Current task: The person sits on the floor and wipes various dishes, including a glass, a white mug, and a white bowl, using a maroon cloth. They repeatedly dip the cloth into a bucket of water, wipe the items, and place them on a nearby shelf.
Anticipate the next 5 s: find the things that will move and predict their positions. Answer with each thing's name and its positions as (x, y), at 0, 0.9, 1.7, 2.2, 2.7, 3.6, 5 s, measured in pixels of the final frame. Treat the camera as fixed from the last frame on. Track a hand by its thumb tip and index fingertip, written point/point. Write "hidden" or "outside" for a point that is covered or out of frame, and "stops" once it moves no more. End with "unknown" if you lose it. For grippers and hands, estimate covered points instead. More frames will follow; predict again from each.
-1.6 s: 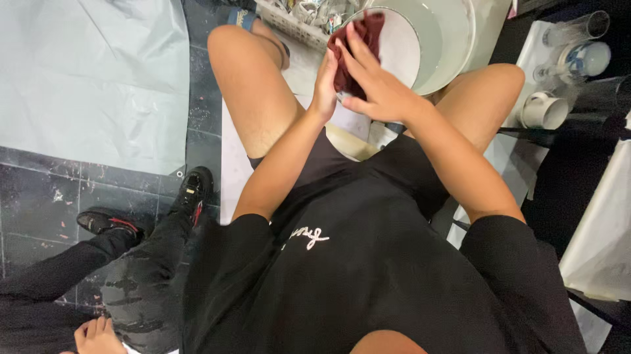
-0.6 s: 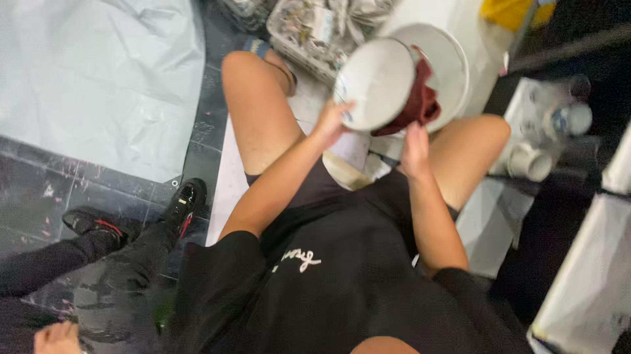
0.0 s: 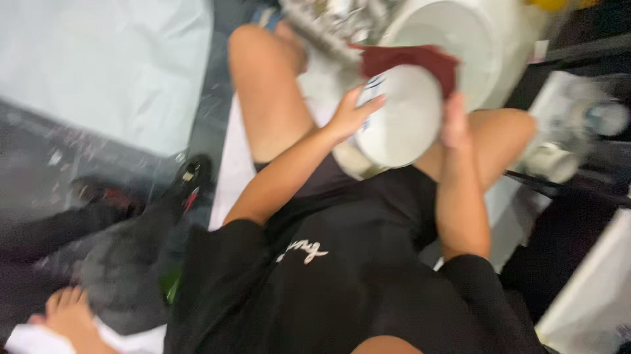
white bowl with blue markings: (399, 115) (366, 106) (366, 74) (357, 116) (367, 96) (406, 77) (400, 95)
maroon cloth: (419, 61) (380, 64) (388, 94) (381, 104) (388, 68) (405, 112) (445, 103)
left hand: (381, 100)/(382, 93) (363, 95)/(369, 89) (364, 82)/(372, 80) (368, 102)/(376, 97) (353, 79)/(353, 74) (370, 88)/(373, 61) (371, 106)/(374, 78)
right hand: (452, 95)/(447, 77) (413, 50)/(391, 16) (344, 123)/(403, 90) (364, 118)/(361, 47) (408, 60)/(420, 13) (419, 102)/(435, 89) (430, 114)/(443, 99)

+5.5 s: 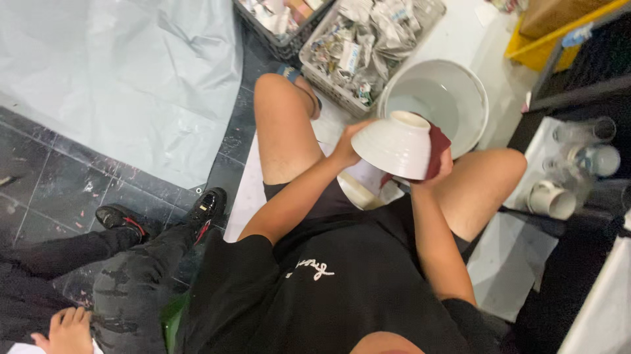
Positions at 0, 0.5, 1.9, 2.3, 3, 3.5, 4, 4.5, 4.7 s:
white bowl with blue markings: (396, 146) (408, 134) (453, 164) (471, 158) (494, 179) (448, 151) (461, 144) (433, 164) (444, 136)
maroon cloth: (435, 152) (434, 154) (442, 170) (439, 180) (455, 162) (410, 171) (437, 138) (399, 142) (429, 142)
left hand: (377, 139)/(383, 123) (380, 138)/(380, 121) (360, 157)/(369, 145) (381, 159)/(364, 154) (390, 156)/(394, 146) (388, 150)/(387, 150) (393, 145)/(387, 155) (391, 150)/(384, 155) (389, 139)/(389, 152)
right hand: (417, 145)/(432, 133) (432, 144)/(449, 132) (422, 174)/(445, 165) (416, 170)/(433, 165) (441, 156)/(456, 147) (409, 150)/(427, 145) (440, 139)/(443, 125) (412, 147)/(407, 143) (438, 127)/(447, 120)

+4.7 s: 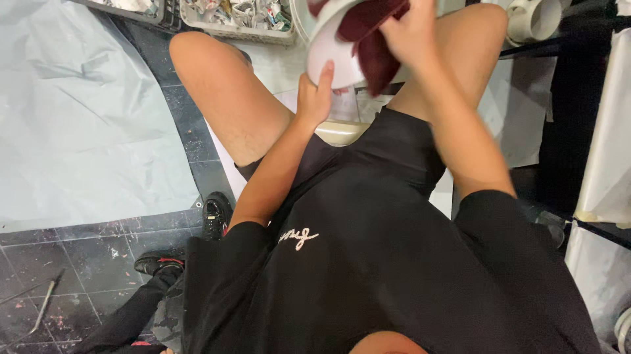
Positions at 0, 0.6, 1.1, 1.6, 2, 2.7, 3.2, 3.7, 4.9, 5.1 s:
white bowl with blue markings: (337, 47) (387, 40) outside outside outside outside outside outside hidden hidden
maroon cloth: (373, 39) (381, 73) (466, 200) (458, 208) (473, 222) (468, 265) (499, 290) (479, 141) (409, 9) (344, 24)
clear patterned drinking glass: outside outside outside outside outside (619, 337) outside (494, 53) (329, 26) (308, 38)
left hand: (329, 64)/(341, 77) (318, 73)/(319, 52) (528, 98)/(508, 105) (614, 77)/(590, 95) outside/(579, 86) (571, 330)/outside outside (483, 52)/outside (337, 44)/(334, 8) (326, 59)/(320, 27)
right hand: (372, 14)/outside (391, 60)/(380, 63) (493, 207)/(464, 181) (497, 199)/(475, 178) (512, 218)/(484, 190) (466, 274)/(463, 232) (543, 288)/(546, 233) (518, 121)/(469, 100) (430, 9)/outside (346, 45)/(337, 16)

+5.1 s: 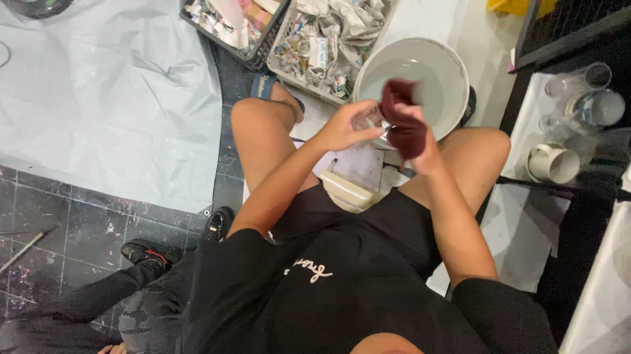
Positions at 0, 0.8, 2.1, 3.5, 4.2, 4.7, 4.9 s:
maroon cloth: (402, 118) (378, 143) (430, 113) (380, 143) (389, 124) (395, 140) (399, 135)
clear patterned drinking glass: (373, 120) (373, 131) (356, 103) (369, 131) (379, 108) (387, 123) (388, 124)
left hand: (380, 139)/(383, 114) (371, 150)/(385, 119) (328, 88)/(345, 100) (355, 111)/(356, 120) (350, 97)/(359, 98) (372, 106)/(369, 118) (373, 117)/(368, 114)
right hand: (398, 134)/(399, 110) (383, 139)/(372, 141) (434, 114)/(441, 97) (374, 157)/(360, 139) (382, 134)/(377, 120) (388, 145)/(383, 130) (389, 145)/(387, 130)

